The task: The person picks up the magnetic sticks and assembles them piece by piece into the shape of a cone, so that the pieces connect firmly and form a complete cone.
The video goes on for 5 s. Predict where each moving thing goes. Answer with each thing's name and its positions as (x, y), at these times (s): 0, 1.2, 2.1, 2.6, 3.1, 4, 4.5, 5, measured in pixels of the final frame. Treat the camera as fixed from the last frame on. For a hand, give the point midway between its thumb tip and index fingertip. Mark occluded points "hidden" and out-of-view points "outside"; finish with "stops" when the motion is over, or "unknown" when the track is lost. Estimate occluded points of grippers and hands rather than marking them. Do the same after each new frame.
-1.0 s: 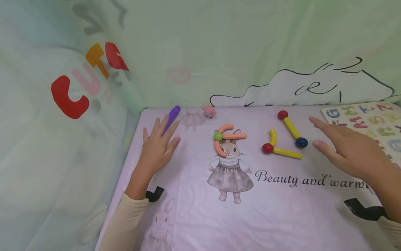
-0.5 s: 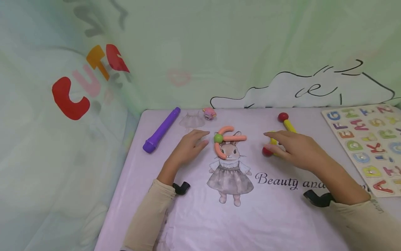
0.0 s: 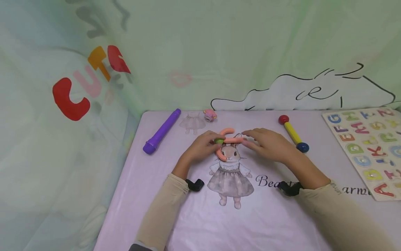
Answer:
green magnetic ball: (219, 141) (214, 142) (211, 142) stops
straight peach magnetic stick: (235, 140) (228, 142) (227, 141) (227, 142) (227, 142) (227, 145) stops
right hand: (252, 139) (232, 135) (235, 132) stops

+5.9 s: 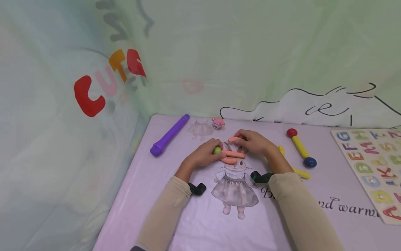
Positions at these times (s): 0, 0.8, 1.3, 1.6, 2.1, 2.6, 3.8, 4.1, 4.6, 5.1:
curved peach magnetic stick: (236, 139) (235, 140) (237, 138) (240, 140) (247, 149) (252, 159) (249, 172) stops
left hand: (232, 153) (232, 153) (232, 155) (232, 155) (232, 156) (233, 157) (232, 159) (232, 160) (232, 160) (230, 165)
right hand: (242, 142) (243, 142) (244, 140) (247, 142) (254, 152) (260, 162) (256, 174) stops

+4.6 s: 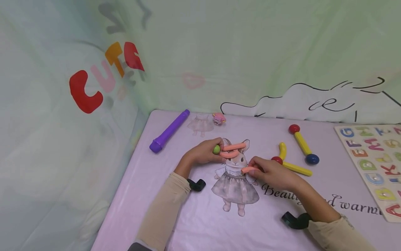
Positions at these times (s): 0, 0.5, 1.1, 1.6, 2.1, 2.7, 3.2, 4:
green magnetic ball: (217, 149) (215, 154) (217, 165) (224, 168) (229, 169) stops
curved peach magnetic stick: (250, 169) (251, 169) (250, 169) (250, 168) (246, 164) (245, 163) stops
left hand: (232, 156) (230, 161) (241, 163) (238, 171) (240, 171) stops

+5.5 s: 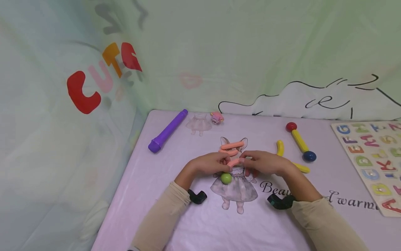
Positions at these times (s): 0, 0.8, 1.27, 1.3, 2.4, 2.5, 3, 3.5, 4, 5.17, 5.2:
curved peach magnetic stick: (233, 162) (226, 161) (226, 161) (226, 161) (226, 161) (226, 161) (224, 159) (224, 158) (224, 159) (224, 164) (224, 164)
curved peach magnetic stick: (231, 153) (232, 151) (238, 156) (239, 156) (250, 159) (250, 159) (247, 165) (247, 167) (246, 170) (241, 181) (240, 183)
left hand: (238, 169) (239, 166) (237, 168) (237, 168) (238, 166) (242, 161) (244, 155) stops
right hand: (248, 163) (240, 154) (246, 158) (246, 158) (254, 155) (254, 155) (253, 159) (253, 160) (253, 163) (253, 174) (253, 175)

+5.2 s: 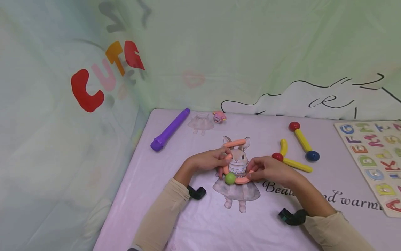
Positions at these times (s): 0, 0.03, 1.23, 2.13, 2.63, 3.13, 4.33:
red magnetic ball: (278, 158) (278, 158) (277, 158) (276, 158) (276, 158) (267, 156) (243, 155)
left hand: (246, 155) (246, 156) (240, 164) stops
right hand: (255, 173) (255, 174) (285, 157) (282, 158) (283, 160) (273, 159) (250, 155)

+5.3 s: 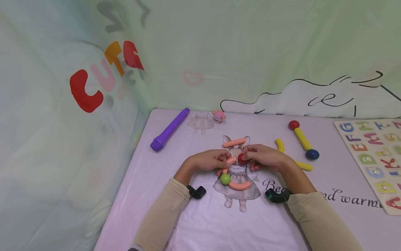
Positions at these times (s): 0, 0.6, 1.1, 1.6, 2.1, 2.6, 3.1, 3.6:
green magnetic ball: (225, 179) (225, 179) (225, 179) (224, 182) (223, 184) (222, 185) stops
curved peach magnetic stick: (240, 187) (240, 187) (240, 187) (239, 187) (239, 189) (237, 190) (236, 192) (235, 194)
red magnetic ball: (243, 159) (242, 159) (241, 159) (238, 160) (236, 161) (235, 162) (236, 164) (237, 166)
right hand: (251, 157) (249, 158) (248, 157) (248, 159) (249, 161) (273, 144) (292, 137) (289, 143)

